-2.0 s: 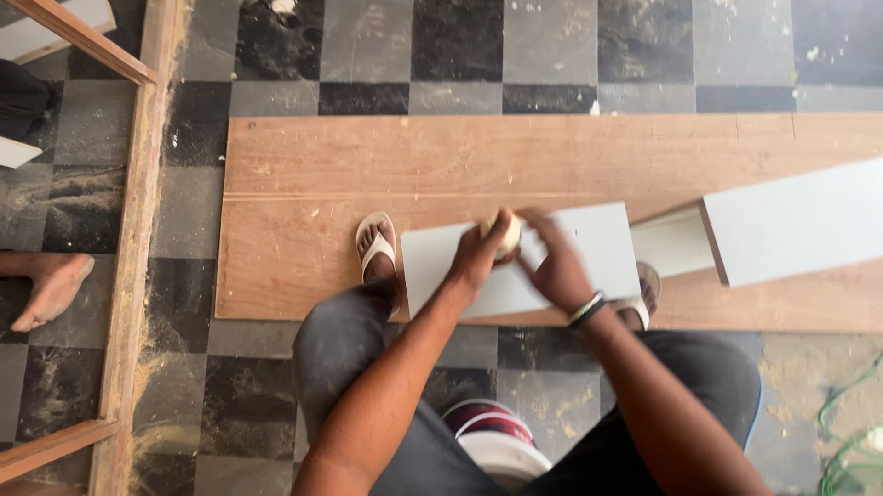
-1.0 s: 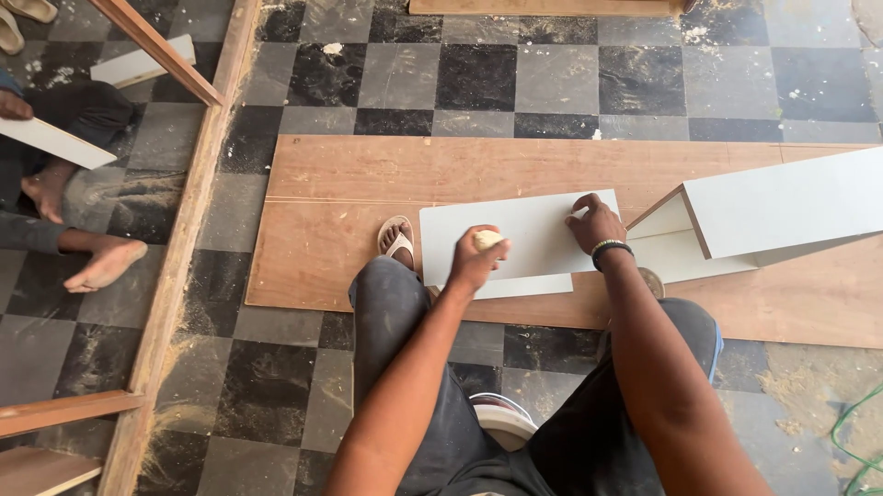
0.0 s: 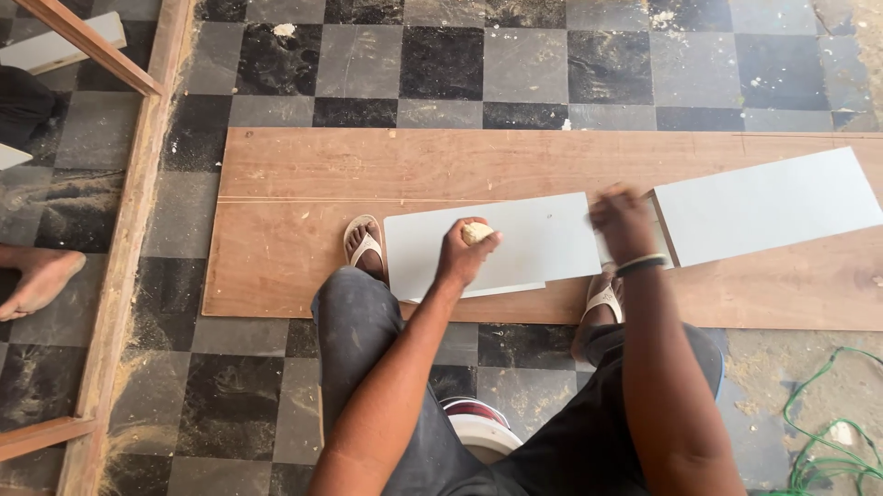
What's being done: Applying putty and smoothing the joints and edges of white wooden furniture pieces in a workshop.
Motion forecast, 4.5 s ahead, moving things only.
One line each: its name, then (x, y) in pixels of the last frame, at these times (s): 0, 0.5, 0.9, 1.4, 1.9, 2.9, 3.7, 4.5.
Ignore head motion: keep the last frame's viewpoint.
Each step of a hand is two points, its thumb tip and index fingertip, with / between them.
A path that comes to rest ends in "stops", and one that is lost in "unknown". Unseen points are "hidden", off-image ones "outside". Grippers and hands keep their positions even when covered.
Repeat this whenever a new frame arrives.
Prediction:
cream putty lump: (476, 233) (445, 245) (405, 251) (436, 257) (452, 271) (446, 247) (455, 263) (493, 267)
left hand: (501, 235)/(487, 225) (469, 249)/(453, 231) (431, 250)/(414, 239) (431, 233)/(444, 250) (422, 240)/(475, 236) (428, 225)/(452, 232) (440, 226)/(460, 250) (491, 242)/(495, 240)
right hand: (606, 192)/(613, 197) (508, 264)/(530, 227) (529, 224)/(555, 195) (463, 264)/(466, 231) (454, 247)/(465, 220) (441, 253)/(446, 219) (475, 253)/(466, 233) (493, 239)/(479, 240)

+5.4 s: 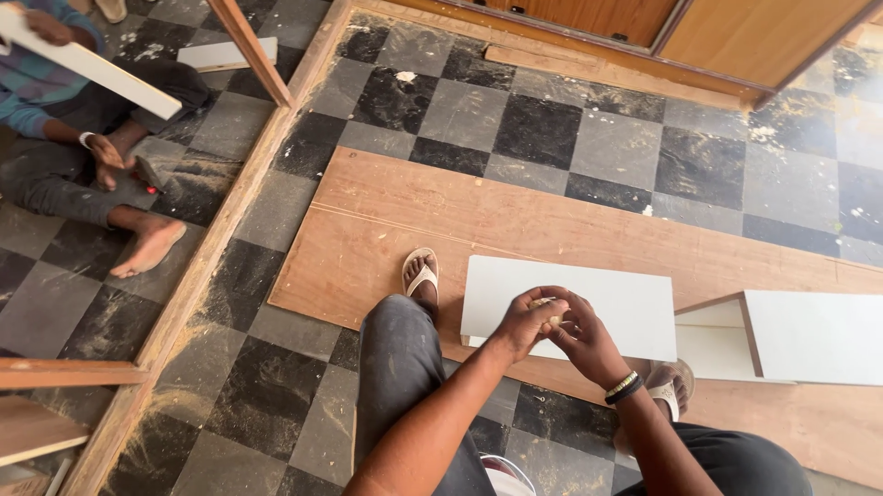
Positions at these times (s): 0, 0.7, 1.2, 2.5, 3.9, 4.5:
cream putty lump: (552, 311) (544, 315) (582, 307) (572, 306) (576, 314) (578, 323)
left hand: (561, 303)/(565, 295) (544, 281)/(549, 303) (585, 289)/(590, 315) (581, 327)/(572, 288) (568, 302)/(582, 315) (564, 302)/(586, 327)
right hand: (544, 326)/(548, 292) (533, 340)/(548, 290) (590, 291)/(571, 281) (587, 313)/(579, 301) (572, 326)/(572, 292) (554, 329)/(563, 308)

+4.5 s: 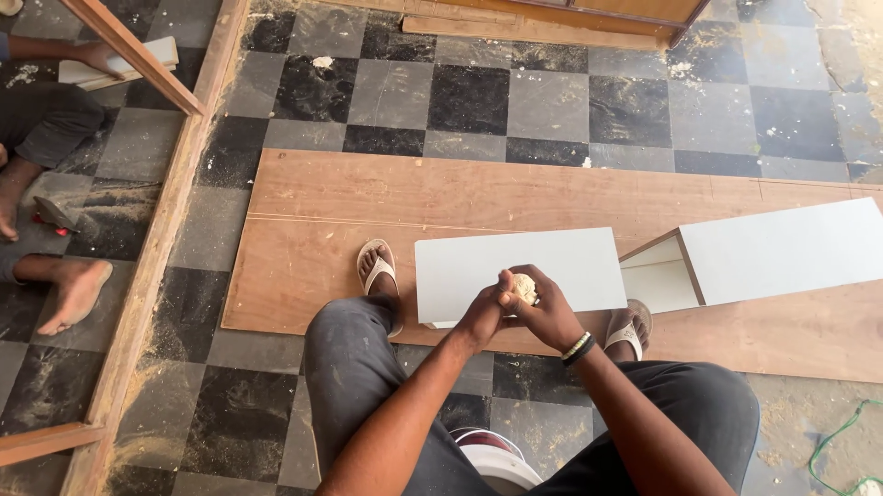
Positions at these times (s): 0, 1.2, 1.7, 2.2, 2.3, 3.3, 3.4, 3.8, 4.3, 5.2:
cream putty lump: (523, 289) (536, 326) (513, 310) (509, 298) (505, 294) (504, 295) (509, 292) (502, 289) (509, 291) (505, 303)
left hand: (506, 272)/(532, 290) (526, 323)/(545, 323) (500, 301)/(538, 321) (493, 287)/(516, 307) (492, 283)/(509, 311) (489, 275)/(518, 287) (482, 272)/(517, 283) (515, 292)/(502, 287) (508, 288)/(532, 301) (510, 285)/(521, 282)
right hand: (499, 300)/(507, 277) (522, 344)/(518, 300) (515, 325)/(490, 301) (507, 292)/(493, 305) (506, 293)/(492, 305) (508, 295)/(504, 272) (517, 291)/(510, 271) (521, 291)/(507, 277) (525, 286)/(502, 283) (507, 295)/(505, 279)

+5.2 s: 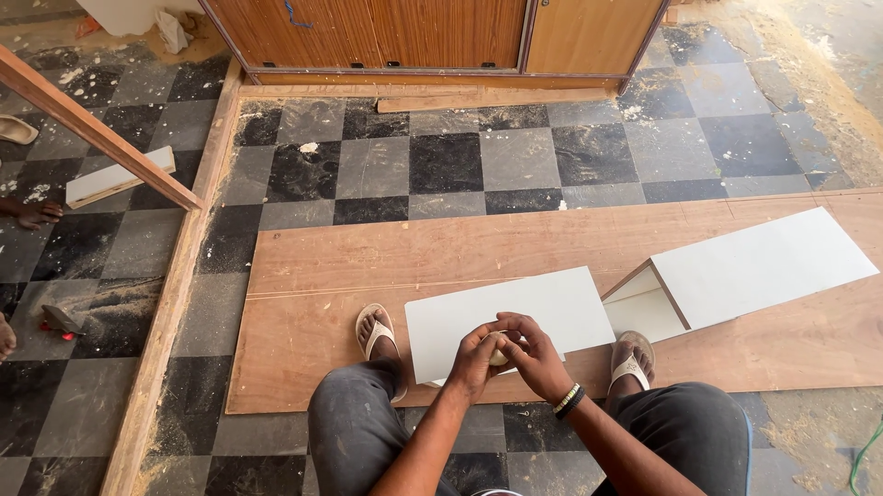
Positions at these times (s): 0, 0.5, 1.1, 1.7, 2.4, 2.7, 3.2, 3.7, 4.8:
cream putty lump: (498, 349) (491, 359) (509, 360) (494, 335) (499, 336) (506, 353) (560, 331) (580, 298) (572, 288)
white wooden drawer box: (508, 325) (508, 325) (508, 325) (508, 325) (508, 325) (508, 325) (508, 325) (486, 327) (490, 328)
left hand: (500, 330)/(511, 326) (480, 321)/(491, 350) (504, 330)/(525, 342) (467, 310)/(501, 325) (510, 333)/(502, 335) (514, 346)/(503, 345) (485, 336)/(475, 331) (433, 329)/(398, 326) (421, 325)/(418, 330)
right hand: (498, 341)/(495, 325) (491, 353)/(485, 332) (513, 328)/(495, 327) (490, 353)/(495, 314) (506, 345)/(508, 325) (516, 379)/(508, 336) (559, 341)/(563, 323) (570, 296)/(587, 296) (582, 275)/(576, 286)

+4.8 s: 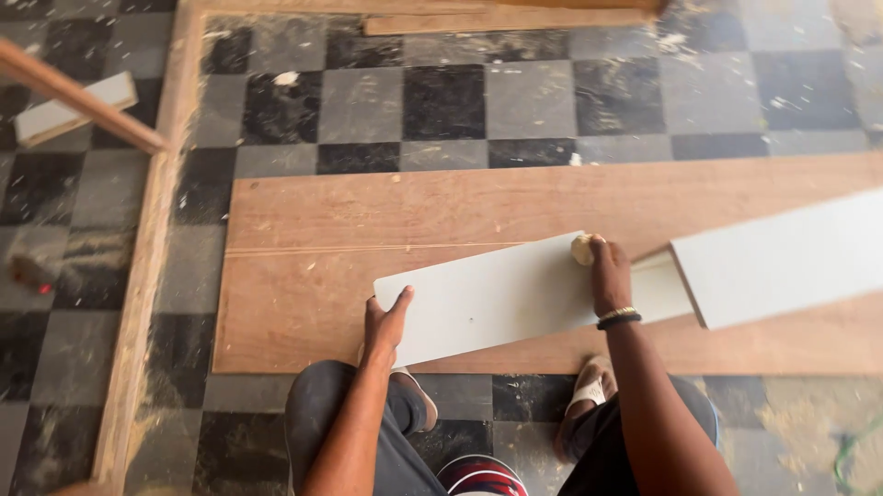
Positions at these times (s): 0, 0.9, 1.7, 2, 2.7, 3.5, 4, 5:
cream putty lump: (584, 249) (554, 273) (535, 289) (527, 317) (544, 318) (539, 309) (535, 281) (545, 303)
white wooden drawer box: (486, 300) (518, 285) (518, 285) (518, 285) (518, 285) (515, 277) (480, 251) (445, 242)
left hand: (411, 289)/(408, 291) (261, 290)/(245, 277) (450, 292)/(440, 283) (488, 335)/(475, 318) (449, 328)/(435, 327) (458, 270)/(423, 233) (434, 298)/(405, 287) (482, 298)/(475, 306)
right hand: (597, 237)/(589, 246) (544, 282)/(563, 258) (532, 306)/(533, 272) (526, 333)/(523, 302) (547, 327)/(539, 296) (543, 293)/(538, 298) (536, 268)/(532, 247) (540, 291)/(539, 275)

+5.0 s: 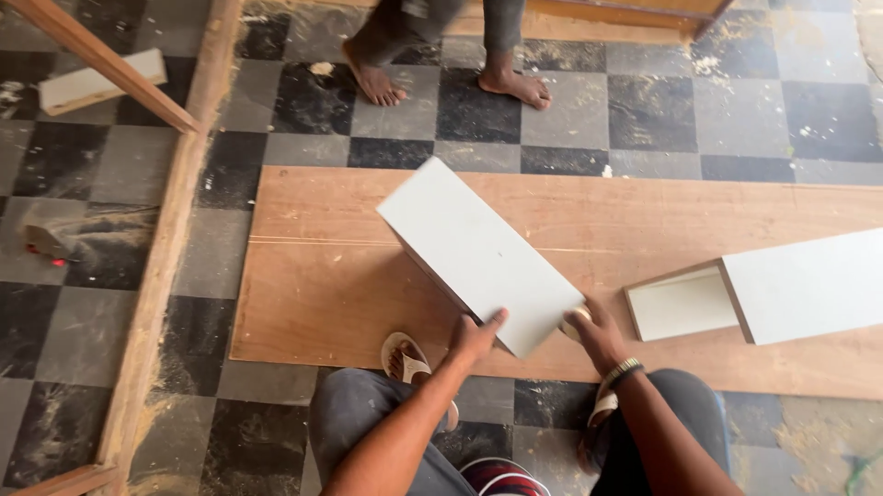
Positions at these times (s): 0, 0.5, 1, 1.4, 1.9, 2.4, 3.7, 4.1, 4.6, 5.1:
cream putty lump: (573, 324) (579, 326) (585, 327) (708, 337) (744, 291) (767, 270) hidden hidden (671, 404) (626, 361)
white wooden drawer box: (479, 258) (411, 223) (393, 235) (402, 241) (435, 221) stops
white drawer box with taped edges: hidden hidden outside outside outside outside (769, 211) (669, 290) (590, 373) (599, 319)
left hand: (508, 315)/(499, 322) (416, 264)/(394, 262) (450, 272)/(402, 253) (448, 300)/(429, 278) (512, 330)/(508, 316) (824, 275)/outside outside/(841, 293) (794, 361)/(727, 291) (656, 315)/(595, 288) (591, 314)/(548, 259)
right hand: (568, 312)/(566, 295) (464, 335)/(462, 311) (585, 311)/(583, 301) (738, 318)/(723, 315) (762, 271)/(826, 255) (759, 252)/(793, 249) (719, 329)/(737, 316) (653, 369)/(660, 349) (607, 392)/(608, 383) (617, 330)/(612, 322)

